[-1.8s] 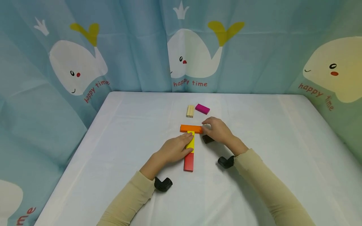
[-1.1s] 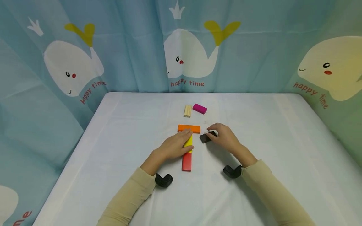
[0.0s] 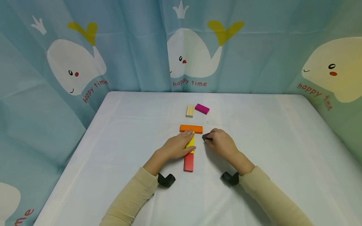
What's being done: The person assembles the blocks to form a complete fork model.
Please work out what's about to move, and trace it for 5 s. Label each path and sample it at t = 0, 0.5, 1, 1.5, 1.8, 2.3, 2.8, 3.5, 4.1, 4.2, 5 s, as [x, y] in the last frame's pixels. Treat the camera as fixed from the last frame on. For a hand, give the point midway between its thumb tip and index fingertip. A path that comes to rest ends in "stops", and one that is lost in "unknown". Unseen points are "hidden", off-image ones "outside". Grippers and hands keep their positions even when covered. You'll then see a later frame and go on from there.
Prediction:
dark brown block: [210, 136] [210, 134] [210, 133] [210, 130] [210, 130] [210, 128] [210, 127] [210, 125] [208, 123] stops
right hand: [214, 141] [214, 139] [215, 137] [216, 135] [216, 133] [216, 132] [216, 131] [215, 128] stops

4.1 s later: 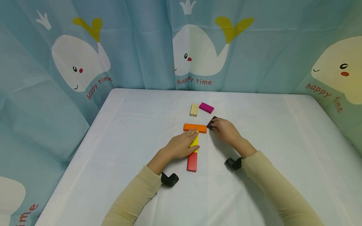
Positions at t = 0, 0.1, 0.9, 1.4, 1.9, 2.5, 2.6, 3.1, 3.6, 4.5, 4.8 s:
dark brown block: [213, 123] [213, 123] [212, 122] [211, 122] [210, 122] [209, 121] [209, 121] [208, 120] stops

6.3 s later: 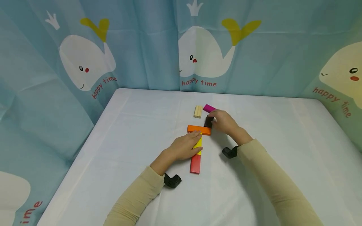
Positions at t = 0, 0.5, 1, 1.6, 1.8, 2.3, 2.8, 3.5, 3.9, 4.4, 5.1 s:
right hand: [217, 119] [211, 115] [208, 112] [206, 115] [205, 114] [205, 117] [205, 118] [205, 117] [206, 118] stops

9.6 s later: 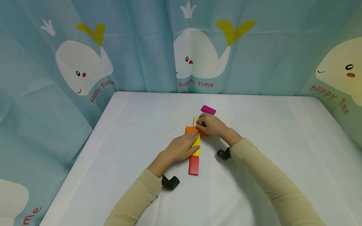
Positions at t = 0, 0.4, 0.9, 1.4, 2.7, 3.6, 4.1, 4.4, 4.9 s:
magenta block: [208, 110] [208, 110] [208, 110] [208, 110] [209, 110] [198, 107] [196, 107] stops
left hand: [206, 141] [202, 136] [201, 126] [205, 115] [221, 114] [209, 110] [207, 110] unknown
right hand: [204, 126] [204, 128] [206, 132] [204, 135] stops

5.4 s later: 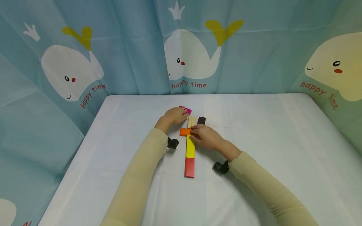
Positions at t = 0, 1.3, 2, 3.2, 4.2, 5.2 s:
magenta block: [184, 110] [180, 115] [180, 116] [180, 117] [181, 118] [182, 120]
left hand: [194, 112] [190, 117] [188, 118] [188, 121] stops

